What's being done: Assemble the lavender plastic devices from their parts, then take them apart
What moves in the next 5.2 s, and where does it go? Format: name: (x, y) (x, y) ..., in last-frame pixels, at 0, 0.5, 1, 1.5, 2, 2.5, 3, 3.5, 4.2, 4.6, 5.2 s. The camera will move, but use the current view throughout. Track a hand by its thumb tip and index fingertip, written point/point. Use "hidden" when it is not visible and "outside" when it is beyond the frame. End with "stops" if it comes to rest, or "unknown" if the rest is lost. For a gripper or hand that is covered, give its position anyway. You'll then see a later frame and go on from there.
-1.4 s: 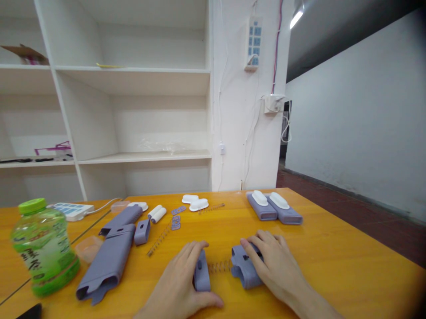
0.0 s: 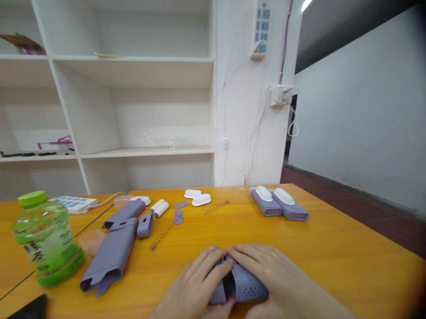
lavender plastic device body: (250, 282) (253, 281) (251, 274) (253, 281) (253, 279) (252, 275) (249, 275) (248, 277) (239, 266) (254, 273) (254, 277)
lavender end cap with spring: (218, 285) (213, 281) (217, 276) (219, 283) (219, 282) (219, 276) (216, 272) (219, 276) (213, 275) hidden hidden
left hand: (222, 293)/(235, 263) (232, 310)/(225, 262) (220, 290)/(231, 262) (227, 297)/(232, 263) (217, 288)/(229, 264) outside/(228, 263) (222, 311)/(217, 249) (228, 316)/(223, 259) (221, 303)/(216, 254) (233, 300)/(230, 274) (150, 227)/(150, 216)
right hand: outside/(229, 256) (231, 294)/(226, 264) (243, 286)/(226, 260) (239, 288)/(228, 266) (237, 290)/(226, 268) (247, 294)/(240, 251) (247, 311)/(236, 251) (244, 312)/(234, 252) (247, 249)/(244, 232) (247, 240)/(247, 236) (244, 249)/(243, 233)

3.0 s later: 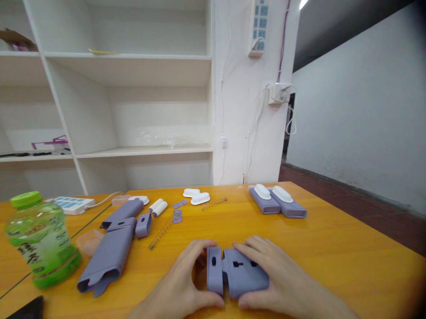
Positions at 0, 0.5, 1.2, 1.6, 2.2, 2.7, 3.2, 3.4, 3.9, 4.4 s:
lavender plastic device body: (248, 272) (246, 274) (237, 263) (252, 270) (252, 274) (250, 270) (244, 260) (243, 254) (249, 266) (245, 263)
white oval brush attachment: (200, 198) (200, 198) (200, 198) (200, 198) (200, 198) (200, 198) (200, 198) (205, 196) (201, 209) (210, 268)
white roller piece: (160, 208) (160, 208) (160, 208) (160, 208) (160, 208) (169, 204) (166, 208) stops
left hand: (221, 309)/(216, 248) (227, 313)/(221, 257) (220, 300)/(214, 252) (232, 297)/(228, 272) (148, 227)/(148, 216) (186, 241)/(186, 226) (188, 221)/(187, 209) (194, 202)/(202, 190) (200, 212)/(198, 203) (201, 290)/(211, 237)
right hand: (246, 308)/(234, 249) (243, 309)/(233, 250) (246, 247)/(243, 230) (245, 238)/(245, 234) (243, 247)/(242, 230) (246, 245)/(241, 229) (245, 244)/(241, 229) (246, 245)/(242, 222) (250, 244)/(243, 227) (247, 247)/(242, 225)

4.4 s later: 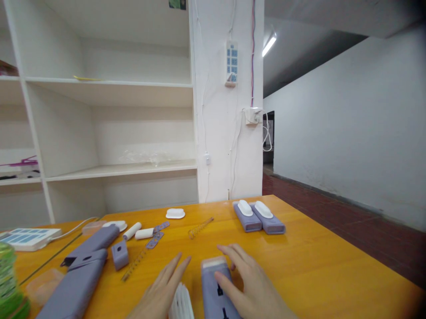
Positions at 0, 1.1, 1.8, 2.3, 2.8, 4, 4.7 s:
lavender plastic device body: (218, 292) (192, 302) (190, 300) (190, 303) (195, 298) (219, 276) (220, 229)
lavender end cap with spring: hidden hidden hidden hidden hidden (226, 302) (224, 245)
white oval brush attachment: (182, 303) (201, 300) (204, 306) (202, 307) (207, 301) (215, 254) (219, 222)
left hand: outside/(188, 265) (204, 317)/(204, 264) outside/(191, 262) outside/(193, 261) outside/(198, 264) outside/(206, 267) (203, 306)/(210, 279)
right hand: (220, 274)/(219, 248) (206, 294)/(200, 275) outside/(202, 274) outside/(200, 277) outside/(202, 269) (221, 273)/(221, 241) (220, 251)/(214, 240)

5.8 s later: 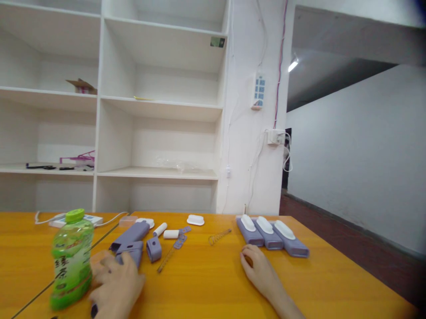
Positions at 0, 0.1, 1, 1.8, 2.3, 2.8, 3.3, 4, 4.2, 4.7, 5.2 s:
lavender plastic device body: (114, 279) (115, 277) (213, 275) (229, 274) (228, 275) (228, 275) (236, 265) (219, 283) (218, 288) (221, 282) (221, 284)
white roller piece: (171, 234) (171, 234) (171, 234) (171, 234) (171, 234) (175, 224) (178, 214) (187, 260) (188, 264) (202, 280) (203, 282)
left hand: (135, 273)/(126, 261) (138, 270)/(127, 259) (215, 293)/(223, 269) (169, 257)/(174, 242) (162, 251)/(155, 242) (178, 232)/(181, 230) (185, 212)/(180, 214) (197, 250)/(192, 254) (197, 247)/(192, 250) (209, 259)/(201, 264) (210, 263)/(204, 269)
right hand: (242, 253)/(239, 259) (245, 256)/(241, 261) (225, 301)/(213, 266) (227, 292)/(221, 261) (225, 292)/(223, 256) (225, 295)/(223, 256) (228, 273)/(234, 252) (215, 311)/(216, 276) outside/(216, 274) (213, 314)/(216, 268) (213, 313)/(216, 266)

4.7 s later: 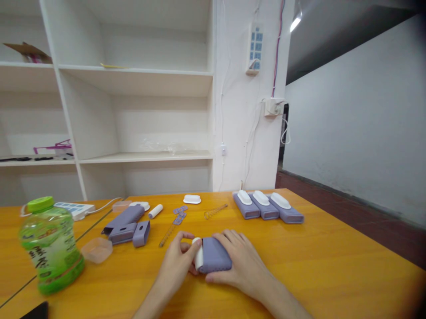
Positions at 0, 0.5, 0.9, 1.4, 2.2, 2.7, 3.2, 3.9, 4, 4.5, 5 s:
white roller piece: (198, 253) (199, 255) (199, 248) (197, 251) (196, 252) (198, 254) (198, 258) (200, 263) (201, 259) (200, 262) (199, 268)
left hand: (203, 235)/(196, 239) (204, 238)/(199, 244) (208, 242)/(204, 242) (209, 244)/(200, 247) (199, 240)/(198, 250) (197, 241)/(199, 249) (197, 241)/(200, 242) (204, 241)/(201, 247) (204, 242)/(202, 246) (204, 253)/(198, 266) (204, 254)/(202, 265)

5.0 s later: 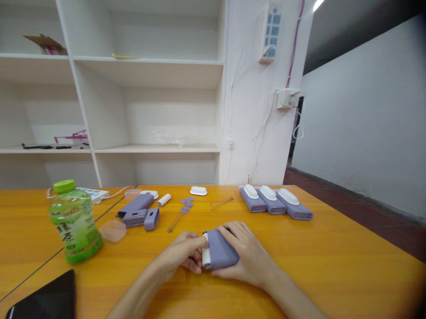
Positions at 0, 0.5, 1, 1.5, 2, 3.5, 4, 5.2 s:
lavender plastic device body: (223, 249) (225, 241) (226, 242) (227, 239) (226, 241) (225, 247) (226, 247) (236, 231)
white roller piece: (206, 253) (203, 239) (208, 240) (210, 236) (209, 238) (209, 245) (210, 244) (219, 225)
left hand: (211, 241)/(209, 251) (206, 234)/(204, 233) (212, 232)/(208, 231) (214, 228)/(207, 227) (214, 229)/(207, 228) (212, 235)/(213, 238) (213, 236)/(214, 232) (206, 225)/(200, 214)
right hand: (217, 274)/(215, 231) (219, 264)/(219, 225) (219, 261)/(220, 225) (221, 260)/(223, 226) (219, 262)/(221, 225) (218, 263)/(222, 230) (218, 263)/(223, 230) (226, 244)/(233, 213)

